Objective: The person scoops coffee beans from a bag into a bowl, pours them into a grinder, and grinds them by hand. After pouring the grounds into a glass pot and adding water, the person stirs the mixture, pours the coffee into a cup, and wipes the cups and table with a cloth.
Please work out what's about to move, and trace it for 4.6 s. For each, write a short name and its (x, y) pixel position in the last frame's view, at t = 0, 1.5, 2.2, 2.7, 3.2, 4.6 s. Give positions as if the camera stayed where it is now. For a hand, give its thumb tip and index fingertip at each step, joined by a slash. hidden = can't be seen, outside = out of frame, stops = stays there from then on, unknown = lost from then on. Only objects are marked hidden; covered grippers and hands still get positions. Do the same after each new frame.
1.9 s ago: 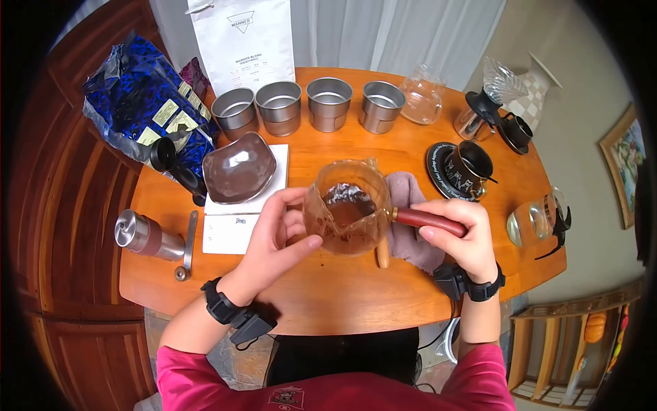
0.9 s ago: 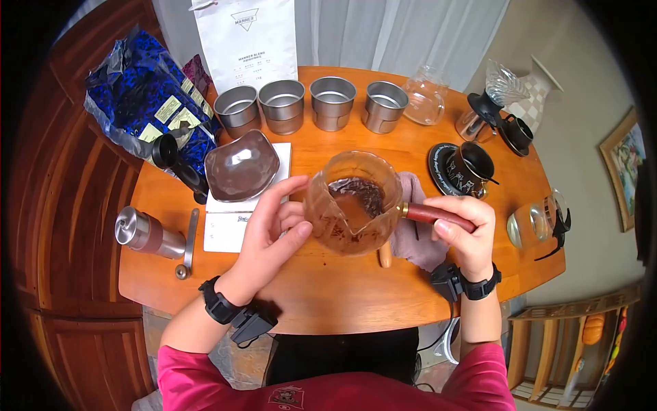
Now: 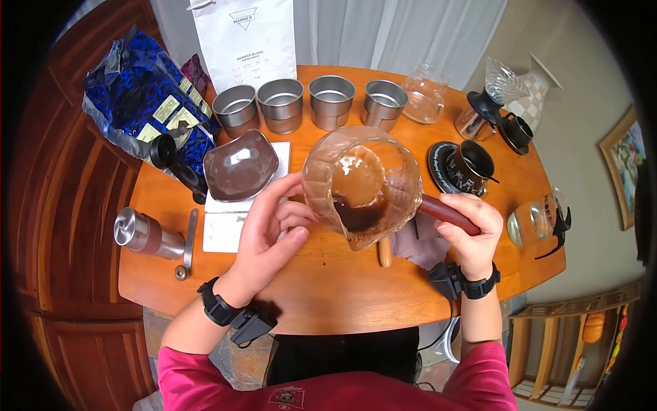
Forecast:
glass pot with wooden handle: (361, 187) (364, 185) (356, 189) (353, 204) (346, 197) (346, 195)
left hand: (304, 232)/(295, 173) (304, 229)/(297, 172) (313, 245)/(294, 171) (317, 247)/(299, 173) (313, 241)/(293, 169) (302, 229)/(289, 167)

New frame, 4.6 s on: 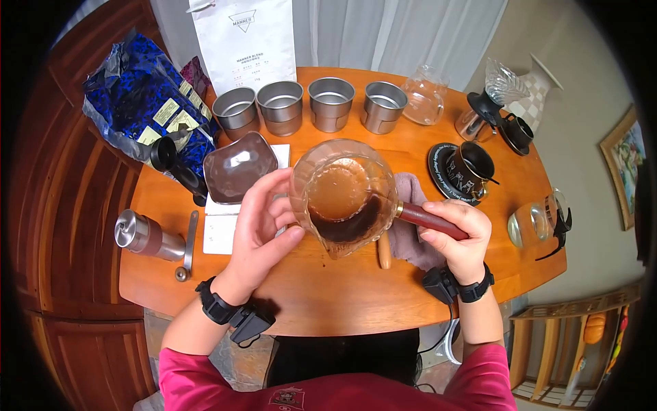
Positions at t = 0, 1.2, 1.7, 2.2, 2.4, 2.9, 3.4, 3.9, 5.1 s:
glass pot with wooden handle: (344, 197) (347, 203) (346, 193) (350, 199) (347, 192) (359, 179) stops
left hand: (300, 231)/(287, 169) (300, 227)/(295, 173) (297, 225)/(292, 170) (300, 225)/(297, 175) (298, 221)/(293, 171) (301, 223)/(299, 176) (303, 223)/(303, 187) (305, 224)/(307, 189) (307, 232)/(311, 210)
right hand: (420, 236)/(426, 205) (425, 238)/(430, 208) (423, 233)/(427, 203) (426, 233)/(429, 204) (425, 231)/(429, 202) (433, 225)/(437, 196) (433, 225)/(438, 196) (433, 226)/(437, 196) (438, 222)/(440, 193)

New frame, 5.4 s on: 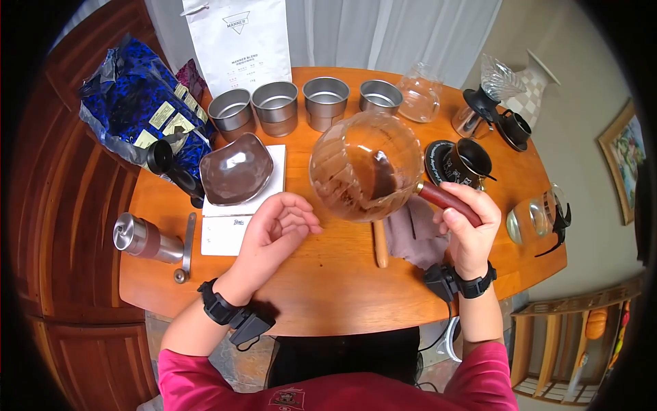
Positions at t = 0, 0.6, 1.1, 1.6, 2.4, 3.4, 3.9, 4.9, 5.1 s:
glass pot with wooden handle: (366, 167) (350, 193) (356, 173) (363, 175) (506, 137) (532, 231) (517, 235) (544, 175) (538, 157)
left hand: (305, 232)/(308, 208) (303, 224)/(301, 182) (299, 224)/(295, 179) (301, 221)/(305, 192) (380, 232)/(398, 220) (482, 198)/(484, 198) (485, 212)/(486, 207) (483, 192)/(481, 199) (479, 192)/(477, 200)
right hand: (441, 213)/(443, 188) (430, 225)/(432, 198) (429, 220)/(434, 192) (436, 211)/(436, 187) (552, 196)/(549, 177) (541, 288)/(551, 273) (534, 289)/(543, 272) (551, 232)/(561, 219) (547, 208)/(555, 195)

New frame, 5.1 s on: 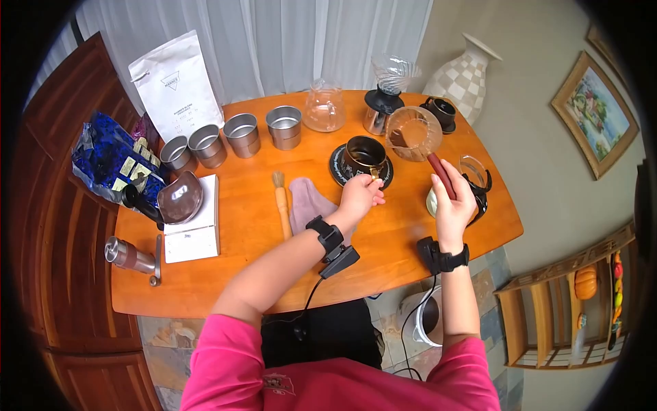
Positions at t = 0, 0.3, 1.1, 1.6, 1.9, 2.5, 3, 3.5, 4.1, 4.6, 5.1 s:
glass pot with wooden handle: (414, 134) (402, 126) (388, 123) (384, 123) (380, 126) (388, 126) (377, 127) (407, 127) (407, 143) stops
left hand: (379, 180)/(382, 187) (380, 180)/(383, 187) (381, 180)/(383, 186) (381, 185)/(381, 182) (381, 190)/(375, 179) (377, 193)/(372, 182) (374, 195)/(373, 187) (374, 203)/(375, 196) (371, 208)/(373, 203) (365, 211)/(369, 206) (346, 194)/(352, 190)
right hand: (436, 178)/(444, 163) (425, 166)/(428, 150) (418, 165)/(408, 147) (415, 168)/(403, 151) (414, 174)/(401, 156) (415, 172)/(408, 152) (409, 173)/(400, 154) (425, 154)/(429, 147) (423, 167)/(425, 162) (420, 167)/(424, 163) (415, 173)/(423, 167)

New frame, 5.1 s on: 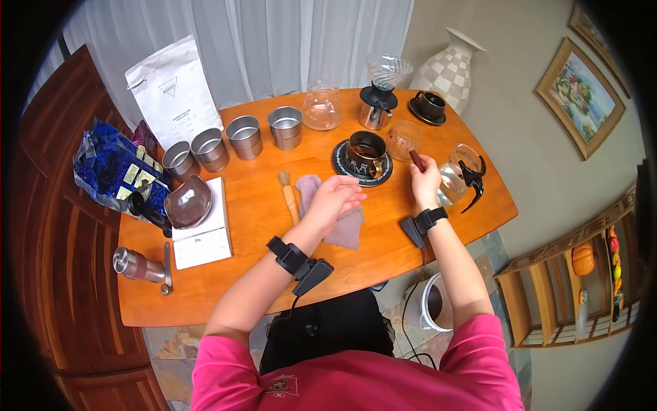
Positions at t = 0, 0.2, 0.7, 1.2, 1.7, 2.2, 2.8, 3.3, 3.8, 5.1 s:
black cup with gold handle: (366, 152) (366, 152) (366, 152) (366, 152) (361, 155) (351, 150) (272, 226) (255, 233) (262, 228) (271, 211)
black saucer with white lettering: (362, 162) (362, 162) (362, 162) (362, 163) (357, 167) (349, 163) (276, 239) (259, 246) (266, 239) (273, 222)
small dark spoon: (374, 156) (374, 156) (374, 156) (374, 156) (370, 156) (362, 152) (286, 226) (267, 232) (272, 224) (279, 209)
wooden-handled brush: (292, 203) (292, 203) (292, 203) (292, 203) (292, 203) (292, 203) (292, 203) (292, 203) (292, 203) (315, 191)
lilac cloth: (339, 222) (339, 222) (339, 222) (339, 222) (339, 222) (339, 222) (339, 222) (339, 222) (339, 222) (338, 185)
left hand: (354, 186)/(358, 182) (341, 180)/(345, 175) (293, 168)/(296, 164) (338, 141)/(338, 146) (339, 161)/(335, 158) (326, 156)/(319, 150) (251, 250)/(242, 220) (240, 265)/(227, 236) (249, 261)/(235, 235) (258, 245)/(247, 229)
right hand: (414, 163)/(420, 157) (416, 167)/(418, 159) (406, 165)/(408, 161) (387, 170)/(393, 156) (377, 177)/(379, 160) (372, 174)/(372, 153) (309, 233)/(296, 209) (287, 235)/(272, 218) (286, 220)/(275, 208) (288, 201)/(275, 188)

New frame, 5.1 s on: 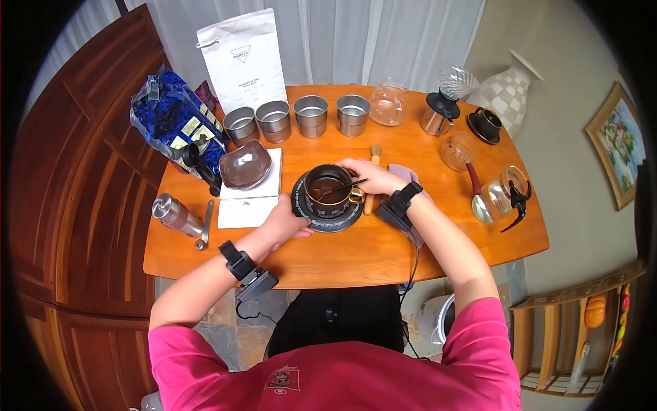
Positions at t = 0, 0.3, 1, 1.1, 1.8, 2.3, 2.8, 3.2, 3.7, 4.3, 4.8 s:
small dark spoon: (341, 188) (344, 187) (347, 186) (347, 185) (338, 186) (338, 186) (338, 186) (338, 186) (327, 181) (334, 165) (333, 172)
left hand: (308, 220)/(299, 203) (313, 214)/(304, 204) (315, 207)/(304, 208) (315, 207)/(304, 209) (320, 202)/(308, 154) (330, 208)/(311, 156) (327, 214)/(320, 161) stops
right hand: (345, 184)/(334, 169) (347, 184)/(336, 170) (349, 180)/(338, 169) (351, 179)/(339, 168) (375, 219)/(377, 196) (366, 205)/(371, 199) (343, 227)/(353, 223) (353, 225)/(361, 217) (340, 209)/(347, 199) (361, 171)/(356, 171) (351, 183)/(347, 179)

